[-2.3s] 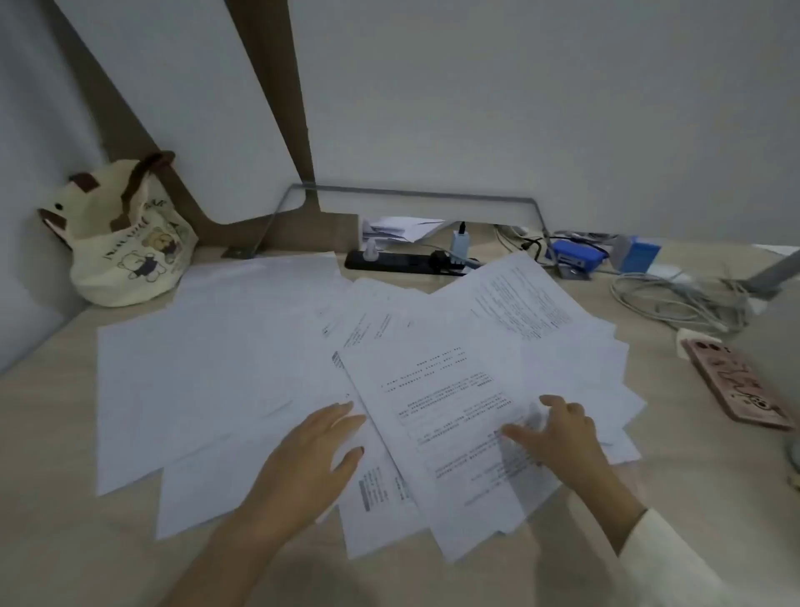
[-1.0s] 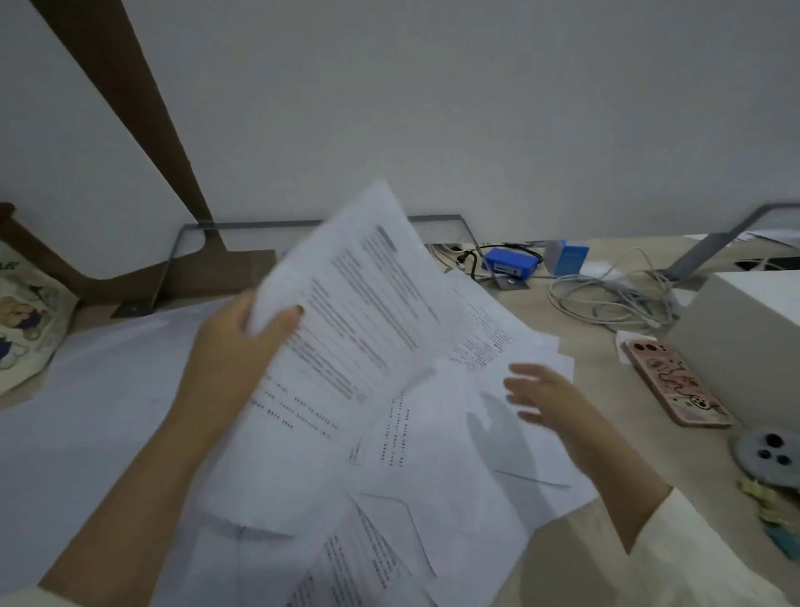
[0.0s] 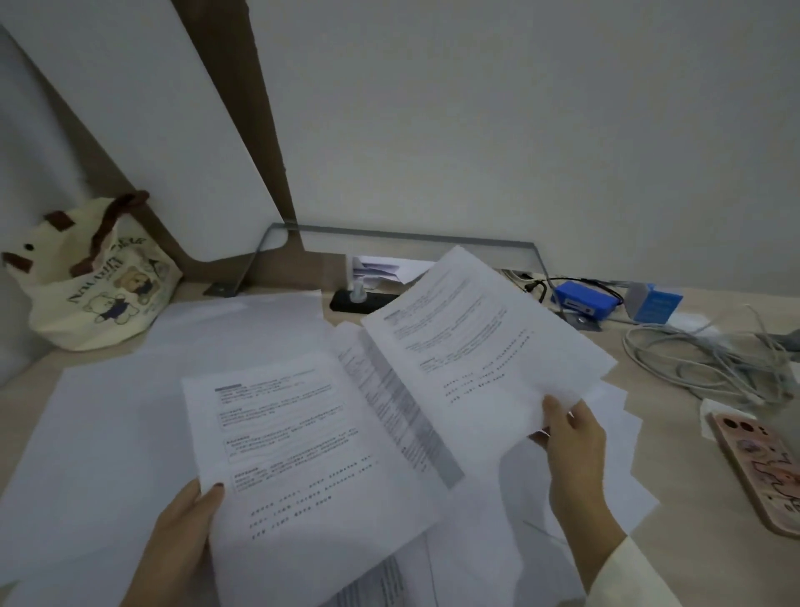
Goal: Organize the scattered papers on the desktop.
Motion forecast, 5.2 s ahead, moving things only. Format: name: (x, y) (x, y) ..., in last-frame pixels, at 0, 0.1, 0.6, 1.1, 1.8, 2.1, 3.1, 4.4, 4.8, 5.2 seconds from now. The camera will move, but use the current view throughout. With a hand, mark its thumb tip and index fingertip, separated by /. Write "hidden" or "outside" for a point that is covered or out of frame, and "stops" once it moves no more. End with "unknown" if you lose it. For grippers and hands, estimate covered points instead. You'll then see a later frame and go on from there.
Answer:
printed sheet with text boxes: (306, 469) (303, 474) (251, 550) hidden hidden hidden hidden hidden hidden hidden
printed sheet with text boxes: (488, 350) (501, 346) (328, 455) (258, 507) (246, 499) (249, 496) hidden hidden hidden hidden
sheet with dense text: (390, 394) (390, 394) (390, 394) (390, 394) (410, 373) (370, 374) (266, 475) hidden hidden hidden
printed sheet with text boxes: hidden hidden hidden hidden (333, 441) (333, 441) (433, 432) (347, 478) (325, 476) (309, 476)
sheet with dense text: (494, 376) (494, 376) (494, 376) (494, 376) (494, 376) (494, 376) (494, 376) (494, 376) (477, 382) (470, 377)
left hand: (227, 485)/(240, 468) (219, 491)/(232, 475) (202, 487)/(235, 479) (181, 514)/(184, 488) (171, 526)/(176, 494) (174, 527)/(178, 497) (172, 517)/(171, 470) (277, 436)/(294, 442) (261, 484)/(262, 451) (241, 494)/(241, 464)
right hand: (549, 396)/(535, 397) (559, 397)/(548, 394) (403, 495)/(389, 496) (463, 454)/(472, 439) (464, 417)/(453, 423) (426, 449)/(421, 450) (473, 424)/(511, 393) (427, 472)/(421, 469) (492, 455)/(466, 396) (499, 460)/(488, 444)

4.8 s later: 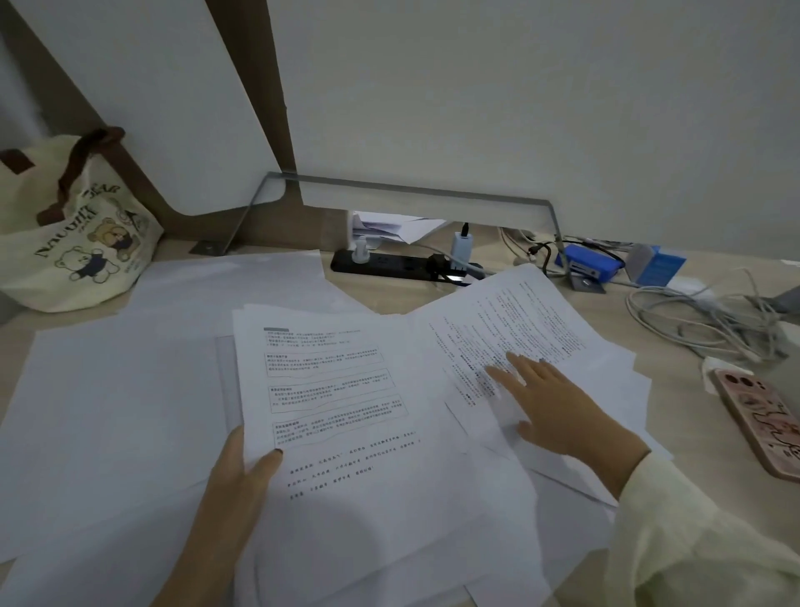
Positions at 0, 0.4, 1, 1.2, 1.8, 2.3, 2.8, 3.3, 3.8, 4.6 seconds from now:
printed sheet with text boxes: (350, 438) (329, 438) (326, 444) (294, 435) hidden hidden hidden hidden hidden hidden
sheet with dense text: (506, 340) (493, 336) (434, 430) (345, 469) (292, 462) (319, 456) (333, 454) (257, 455) hidden hidden
sheet with dense text: hidden hidden (504, 396) (504, 396) (504, 396) (526, 401) (513, 354) (400, 401) (334, 451) (325, 455)
printed sheet with text boxes: hidden hidden hidden hidden hidden hidden hidden (549, 384) (549, 384) (526, 376)
left hand: (282, 447)/(280, 414) (259, 458)/(255, 428) (265, 453)/(265, 426) (268, 452)/(270, 422) (273, 459)/(268, 427) (267, 454)/(268, 426) (263, 454)/(262, 427) (267, 453)/(267, 423) (274, 451)/(273, 426) (275, 456)/(276, 425)
right hand: (513, 414)/(486, 357) (517, 419)/(506, 403) (451, 347)/(437, 346) (381, 369)/(367, 366) (384, 385)/(377, 371) (483, 460)/(507, 420) (549, 370)/(534, 354) (484, 390)/(465, 375) (417, 407)/(415, 390) (618, 337)/(619, 335)

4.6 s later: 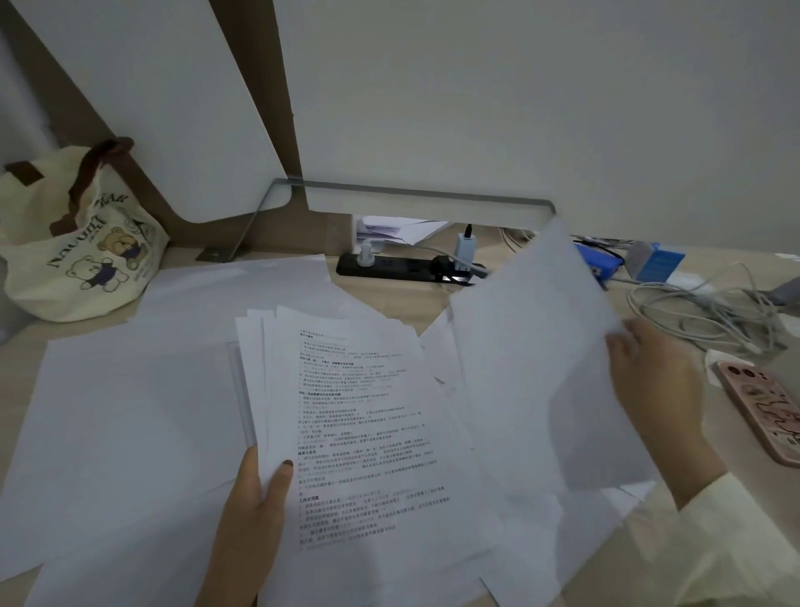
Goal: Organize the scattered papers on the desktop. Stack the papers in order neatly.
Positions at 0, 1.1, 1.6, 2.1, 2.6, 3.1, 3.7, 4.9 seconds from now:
printed sheet with text boxes: (544, 369) (354, 435) (359, 387) (404, 378) (411, 342) (430, 365) (498, 381) (706, 514)
left hand: (294, 457)/(294, 426) (298, 446)/(296, 426) (288, 417)/(284, 373) (316, 334)/(307, 304) (317, 292)/(302, 247) (325, 378)/(310, 368) (410, 405)/(422, 397) (498, 353)/(474, 321)
right hand: (625, 332)/(625, 329) (312, 470)/(305, 447) (449, 360)/(450, 336) (479, 364)/(468, 325) (509, 328)/(495, 292) (509, 383)/(506, 360) (616, 421)/(598, 417) (581, 406)/(586, 375)

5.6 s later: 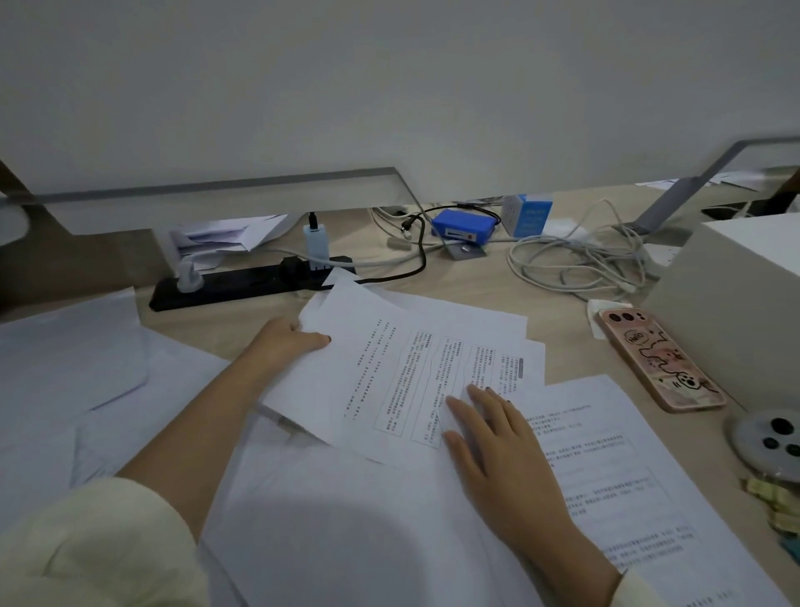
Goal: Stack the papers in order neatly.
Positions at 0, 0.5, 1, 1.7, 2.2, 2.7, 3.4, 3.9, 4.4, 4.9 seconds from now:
printed sheet with text boxes: (406, 375) hidden (93, 459) hidden hidden hidden hidden hidden hidden hidden
sheet with dense text: (469, 318) (272, 229) (177, 373) outside outside (202, 510) outside outside outside outside
left hand: (332, 336)/(318, 340) (280, 265)/(262, 272) (66, 416)/(77, 389) outside outside outside/(237, 596) outside outside outside (47, 592)/(84, 563)
right hand: (453, 432)/(450, 384) (468, 418)/(470, 378) (371, 436)/(361, 418) (369, 531)/(343, 522) (445, 498)/(435, 493) (389, 547)/(367, 532) (389, 509)/(364, 507) (360, 554)/(334, 527) (380, 517)/(348, 504) outside/(287, 585)

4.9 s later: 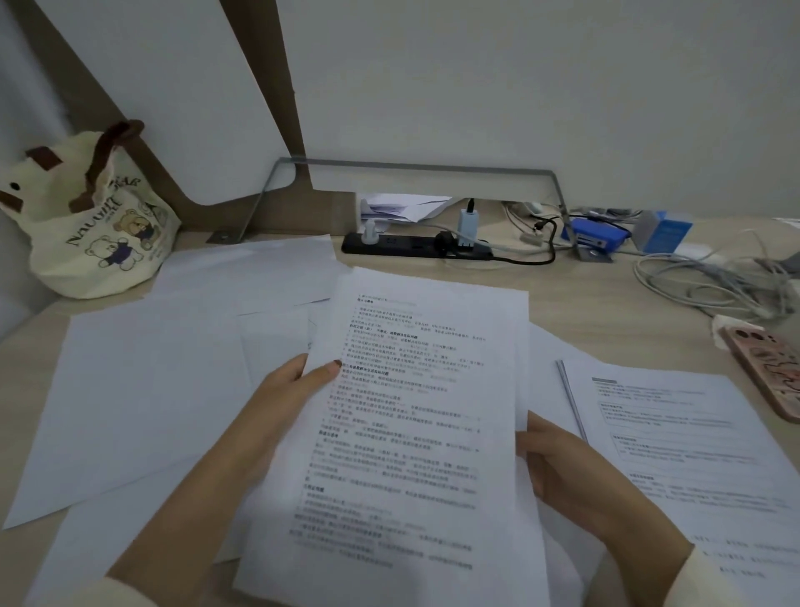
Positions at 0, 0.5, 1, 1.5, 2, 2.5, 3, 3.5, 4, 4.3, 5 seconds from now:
sheet with dense text: (406, 438) (301, 457) (274, 488) (292, 486) (291, 494) (239, 549) (352, 570) hidden hidden hidden hidden
printed sheet with text boxes: hidden (522, 424) (504, 434) (510, 441) (326, 328) (337, 420) (284, 446) (257, 466) (261, 464) (265, 460) (199, 469)
printed sheet with text boxes: (386, 527) (386, 527) (386, 527) (386, 527) (386, 527) (386, 527) (386, 527) (452, 455) (433, 489) (467, 395) (256, 350)
left hand: (342, 363)/(349, 362) (231, 383)/(208, 359) (191, 423)/(172, 400) (204, 425)/(188, 392) (199, 427)/(183, 389) (194, 403)/(212, 397) (201, 435)/(188, 392) (168, 439)/(173, 392) (167, 439)/(175, 394) (169, 442)/(181, 396) (178, 444)/(145, 388)
right hand: (491, 442)/(460, 412) (402, 507)/(454, 405) (449, 551)/(451, 459) (462, 542)/(447, 501) (456, 357)/(431, 348) (410, 458)/(401, 440) (401, 466)/(391, 436) (435, 383)/(441, 341) (427, 375)/(436, 377) (517, 272)/(510, 277) (421, 347)/(406, 346)

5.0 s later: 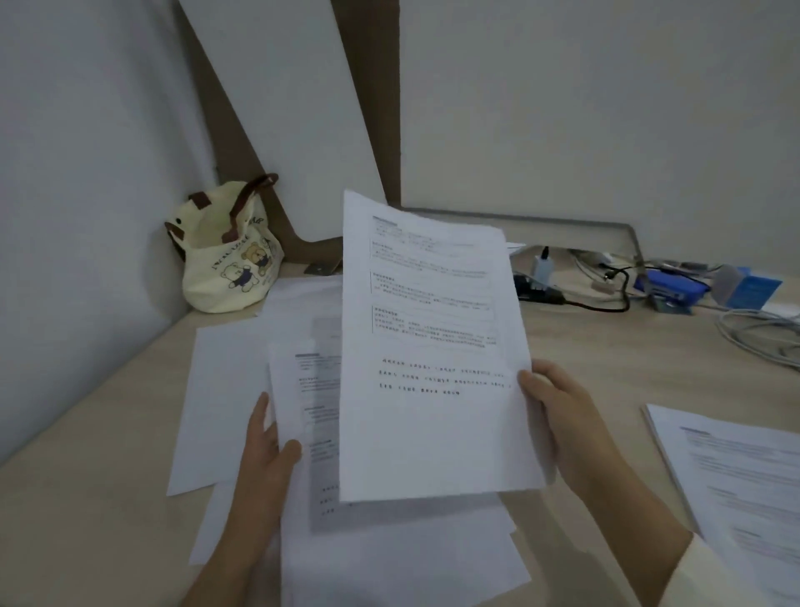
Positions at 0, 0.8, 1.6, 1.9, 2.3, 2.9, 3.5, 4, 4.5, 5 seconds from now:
printed sheet with text boxes: (438, 350) (369, 449) (393, 344) (413, 335) (527, 375) outside (714, 492) (733, 487) (705, 474) (726, 477)
left hand: (302, 439)/(277, 388) (304, 422)/(304, 398) (326, 359)/(320, 315) (344, 374)/(336, 334) (442, 343)/(457, 334) (736, 494)/(721, 516) (645, 459)/(611, 406) outside/(664, 474) (727, 585)/(632, 556) (583, 472)/(570, 439)
right hand: (520, 373)/(506, 372) (450, 422)/(461, 395) (469, 349)/(456, 327) (487, 376)/(470, 355) (623, 376)/(614, 369) outside (791, 488)/outside outside outside/(789, 490) (661, 439)/(645, 407)

